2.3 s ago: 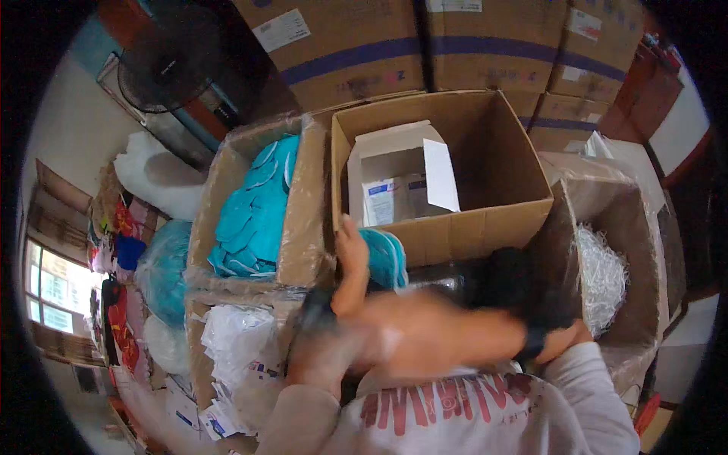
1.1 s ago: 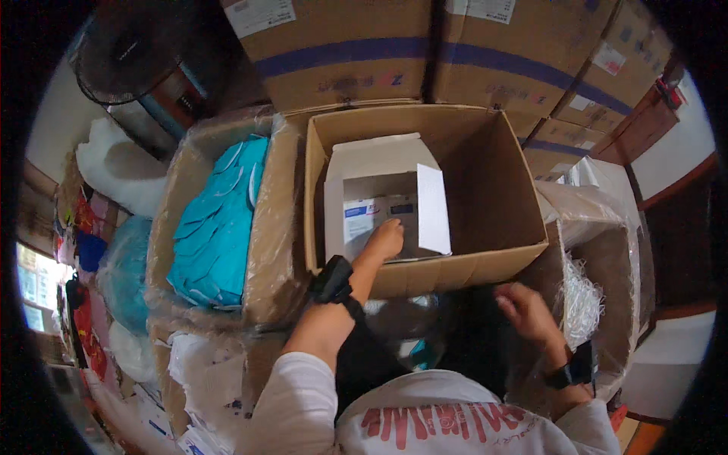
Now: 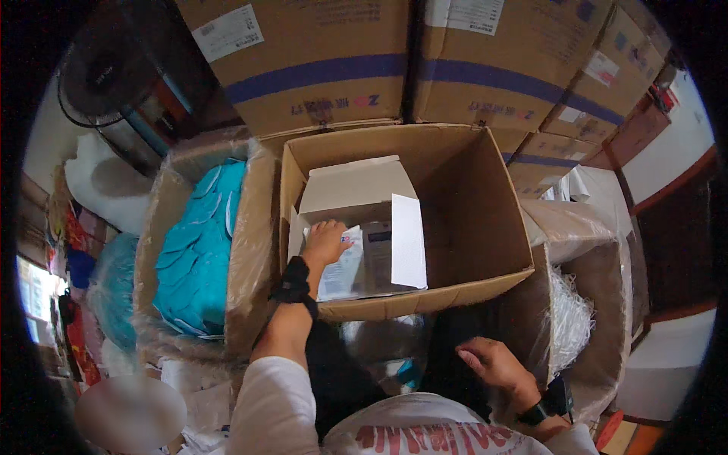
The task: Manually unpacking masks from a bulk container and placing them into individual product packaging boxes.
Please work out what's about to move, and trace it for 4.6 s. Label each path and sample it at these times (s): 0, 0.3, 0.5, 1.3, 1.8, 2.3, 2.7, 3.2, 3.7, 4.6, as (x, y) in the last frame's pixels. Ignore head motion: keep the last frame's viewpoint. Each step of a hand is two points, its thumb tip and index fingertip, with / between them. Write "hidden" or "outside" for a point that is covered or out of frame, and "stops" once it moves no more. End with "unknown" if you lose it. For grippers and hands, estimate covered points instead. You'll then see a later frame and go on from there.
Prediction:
white printed mask pouches: (342, 259) (337, 238) (339, 275) (374, 448) outside (387, 447) (355, 441) (375, 433) (362, 433) (336, 441)
left hand: (348, 245)/(341, 231) (305, 220)/(292, 204) (289, 258)/(279, 231) (369, 377)/(363, 354) (388, 399)/(382, 393) (383, 382)/(388, 385) (362, 394)/(359, 390) (373, 378)/(376, 377) (381, 367)/(382, 367) (291, 341)/(297, 333)
right hand: (465, 356)/(462, 350) (460, 346)/(458, 340) (459, 320)/(461, 298) (417, 367)/(418, 345) (402, 407)/(410, 388) (404, 399)/(407, 389) (372, 402)/(387, 391) (392, 391)/(396, 385) (385, 418)/(383, 414) (365, 397)/(377, 379)

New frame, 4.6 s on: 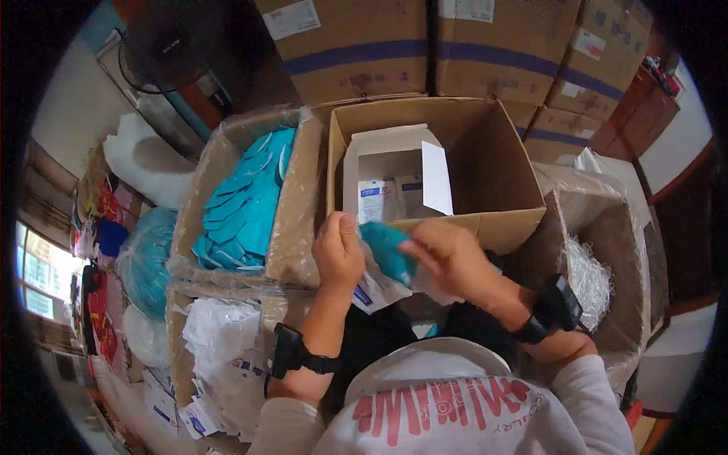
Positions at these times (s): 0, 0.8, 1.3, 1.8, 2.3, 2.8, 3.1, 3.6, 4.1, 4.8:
white printed mask pouches: (379, 284) (336, 278) (225, 333) (225, 331) hidden hidden hidden hidden hidden hidden
teal folded masks with white straps: (388, 249) (378, 242) (488, 152) (435, 225) (444, 250) (451, 246) (442, 253) (412, 241) (393, 302) (319, 327)
left hand: (343, 215)/(346, 218) (297, 232)/(300, 232) (224, 332)/(218, 328) (237, 321)/(238, 318) (397, 232)/(410, 224) (417, 250)/(427, 235) (416, 261)/(422, 244) (380, 233)/(377, 213) (436, 252)/(425, 253) (368, 298)/(357, 285)
right hand: (406, 252)/(415, 240) (413, 199)/(412, 204) (525, 154)/(509, 157) (467, 196)/(461, 202) (484, 216)/(477, 212) (485, 212)/(484, 207) (471, 216)/(470, 210) (438, 249)/(435, 247) (433, 300)/(434, 299) (452, 254)/(448, 270)

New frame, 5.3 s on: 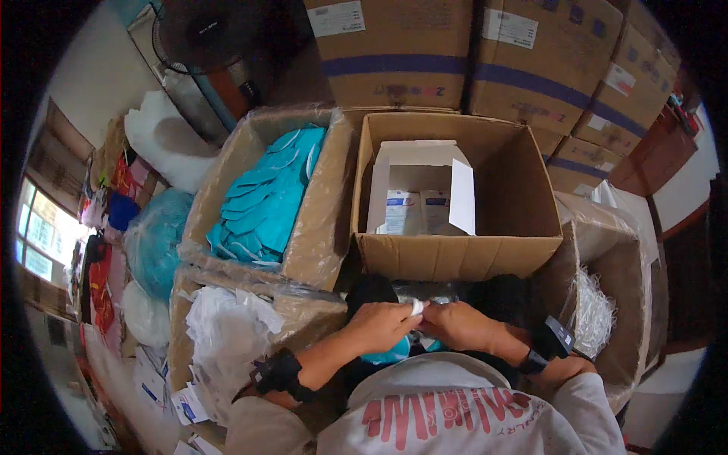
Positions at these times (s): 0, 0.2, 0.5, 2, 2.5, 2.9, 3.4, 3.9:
teal folded masks with white straps: (387, 349) (377, 378) hidden (391, 264) (343, 261) (340, 262) (341, 268) (320, 262)
left hand: (419, 320)/(422, 314) (420, 348)/(416, 357) (439, 388)/(434, 392) (343, 179)/(358, 199) (301, 178)/(312, 198) (303, 183)/(314, 201) (309, 192)/(321, 205) (272, 191)/(287, 206)
right hand: (423, 331)/(425, 324) (428, 353)/(431, 344) (476, 386)/(478, 384) (444, 272)/(416, 309) (444, 280)/(429, 298) (417, 305)/(406, 293) (383, 304)/(380, 297) (398, 281)/(397, 283)

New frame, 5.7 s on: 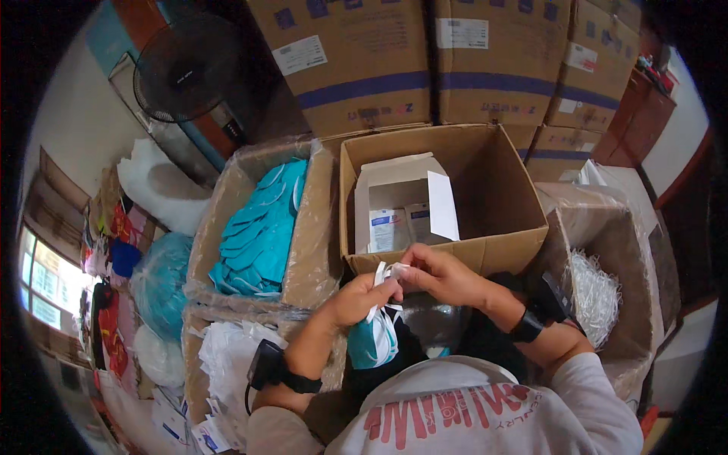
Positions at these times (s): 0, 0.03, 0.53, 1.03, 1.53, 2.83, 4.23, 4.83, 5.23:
teal folded masks with white straps: (371, 338) (371, 338) (370, 330) (408, 329) (399, 322) (361, 328) (356, 334) (343, 336) (368, 321)
left hand: (395, 284)/(403, 295) (397, 286)/(404, 295) (399, 283)/(395, 270) (395, 269)/(407, 279) (421, 275)/(407, 284) (414, 360)/(424, 351) (402, 380)/(415, 369) (386, 302)/(385, 275) (402, 264)/(397, 269)
right hand: (405, 275)/(403, 272) (404, 272)/(404, 269) (410, 275)/(418, 272) (413, 277)/(405, 276) (428, 286)/(430, 280) (453, 358)/(455, 371) (451, 371)/(455, 384) (482, 292)/(472, 300) (445, 280)/(436, 282)

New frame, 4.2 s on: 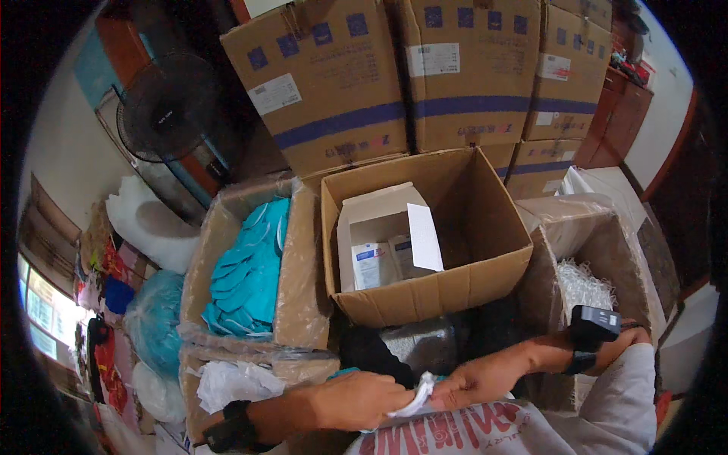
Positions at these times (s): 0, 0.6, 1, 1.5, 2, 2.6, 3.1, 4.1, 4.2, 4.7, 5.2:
teal folded masks with white straps: (345, 374) (334, 375) (358, 360) (372, 355) (346, 302) (362, 312) (380, 284) hidden hidden hidden hidden
left hand: (393, 414)/(405, 403) (373, 340)/(371, 315) (386, 304)/(382, 307) (365, 291)/(370, 300) (303, 254)/(316, 261) (302, 267)/(323, 272) (330, 253)/(342, 260) (385, 249)/(392, 248) (398, 251)/(400, 250) (386, 263)/(382, 259) (400, 260)/(398, 258)
right hand: (438, 405)/(445, 415) (471, 320)/(461, 328) (433, 312)/(425, 313) (402, 323)/(399, 330) (365, 391)/(369, 388) (384, 314)/(383, 310) (336, 413)/(343, 408) (535, 268)/(535, 262) (505, 260)/(506, 252) (481, 257)/(480, 254) (481, 258)/(481, 258)

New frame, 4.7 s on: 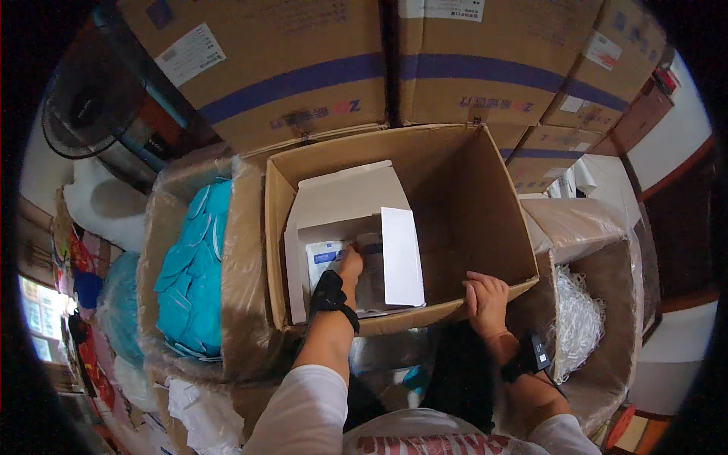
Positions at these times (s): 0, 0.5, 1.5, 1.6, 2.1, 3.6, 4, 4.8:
white printed mask pouches: (371, 271) (371, 271) (376, 261) (369, 258) (331, 346) outside outside outside
teal folded mask with white straps: hidden hidden hidden hidden hidden (346, 439) (308, 388) (322, 419)
left hand: (352, 253)/(349, 246) (370, 247)/(368, 243) (376, 253)/(371, 251) (374, 248)/(366, 249) (332, 267)/(323, 240) (348, 397)/(354, 401) (262, 350)/(273, 343) (267, 384)/(276, 373)
right hand: (471, 288)/(470, 282) (471, 288)/(471, 286) (405, 287)/(420, 266) (404, 288)/(418, 266) (409, 268)/(425, 224) outside outside (343, 421)/(349, 415)

